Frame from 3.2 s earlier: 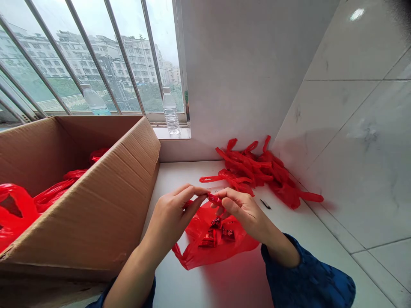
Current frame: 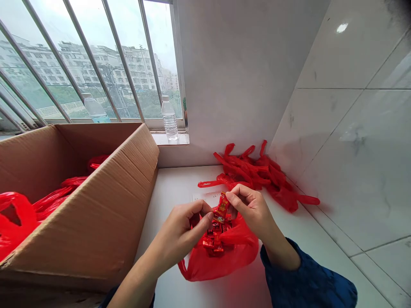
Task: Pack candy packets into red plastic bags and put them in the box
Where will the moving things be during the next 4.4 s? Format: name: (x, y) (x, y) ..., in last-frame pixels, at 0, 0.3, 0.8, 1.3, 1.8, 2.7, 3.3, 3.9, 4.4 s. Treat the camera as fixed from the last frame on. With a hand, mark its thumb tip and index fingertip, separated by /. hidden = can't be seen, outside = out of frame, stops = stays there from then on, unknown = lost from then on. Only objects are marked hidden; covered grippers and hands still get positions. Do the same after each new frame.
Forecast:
red plastic bag of candy: (218, 252) (218, 252) (217, 236) (216, 228) (217, 233) (215, 238) (218, 246) (211, 245) (211, 234)
small red candy packet: (222, 207) (222, 206) (217, 219) hidden hidden hidden hidden hidden hidden
left hand: (214, 215)/(212, 229) (212, 213)/(212, 227) (193, 201)/(192, 199) (188, 208)/(188, 205) (186, 216)/(193, 214) (223, 240)/(230, 217) (220, 223)/(225, 207) (215, 210)/(222, 199) (205, 197)/(209, 196)
right hand: (227, 193)/(229, 206) (227, 193)/(230, 206) (228, 220)/(222, 223) (248, 238)/(246, 240) (262, 250)/(259, 251) (213, 220)/(203, 215) (236, 210)/(232, 234) (222, 209)/(218, 213) (234, 209)/(234, 215)

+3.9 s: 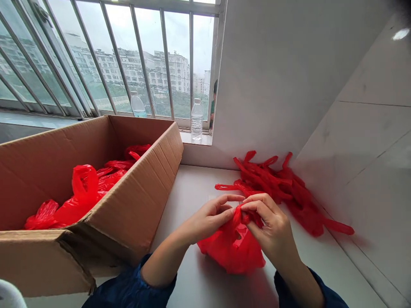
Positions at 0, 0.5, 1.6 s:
red plastic bag of candy: (234, 244) (234, 232) (227, 213)
left hand: (241, 211)/(247, 201) (230, 196)/(234, 196) (226, 196)/(219, 180)
right hand: (247, 212)/(243, 215) (261, 214)/(260, 220) (225, 210)/(224, 198)

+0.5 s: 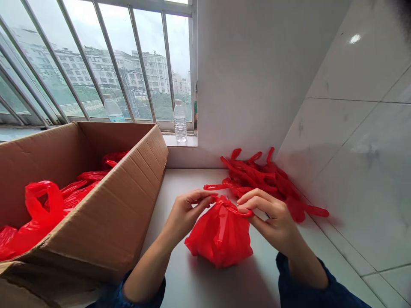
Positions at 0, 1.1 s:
red plastic bag of candy: (220, 234) (216, 215)
left hand: (214, 198)/(219, 198) (213, 198)/(206, 183)
right hand: (244, 212)/(243, 218) (213, 212)/(213, 200)

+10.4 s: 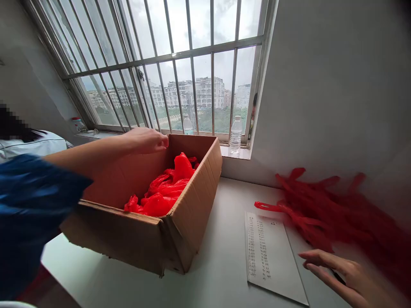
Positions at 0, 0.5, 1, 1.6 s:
red plastic bag of candy: (182, 173) (204, 170) (243, 166) (273, 232)
right hand: (311, 268)/(301, 258) (327, 271)/(315, 265) (337, 251)/(316, 241) (299, 232)/(304, 243)

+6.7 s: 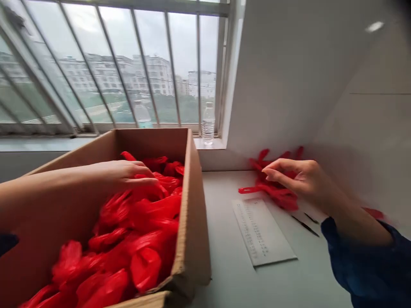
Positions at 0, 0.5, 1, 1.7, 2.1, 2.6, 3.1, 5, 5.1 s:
red plastic bag with loose handles: hidden (289, 187) (278, 185) (275, 202) (275, 203) (272, 204) (281, 199) (270, 213) (270, 214)
right hand: (268, 174)/(266, 176) (311, 184)/(308, 188) (283, 187)/(282, 184) (280, 192)/(278, 194) (286, 191)/(285, 195) (281, 204)/(276, 195) (301, 193)/(297, 185) (296, 229)/(278, 211) (288, 228)/(272, 203)

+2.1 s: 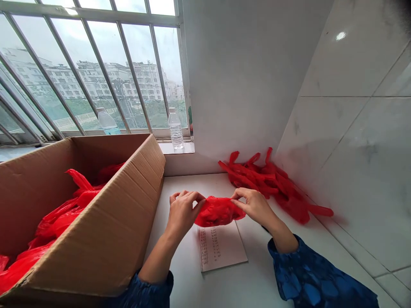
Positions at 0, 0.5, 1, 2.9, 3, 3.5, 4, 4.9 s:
red plastic bag with loose handles: (218, 211) (218, 212) (221, 208) (222, 222) (221, 222) (223, 222) (223, 220) (225, 226)
left hand: (203, 200)/(203, 204) (202, 209)/(211, 197) (194, 194)/(194, 191) (208, 232)/(203, 216) (206, 233)/(205, 210) (206, 217)/(209, 219) (211, 208)/(212, 212) (213, 199)/(210, 210)
right hand: (233, 199)/(233, 202) (229, 212)/(228, 202) (248, 199)/(247, 192) (242, 237)/(232, 218) (234, 236)/(228, 210) (225, 216)/(223, 210) unknown

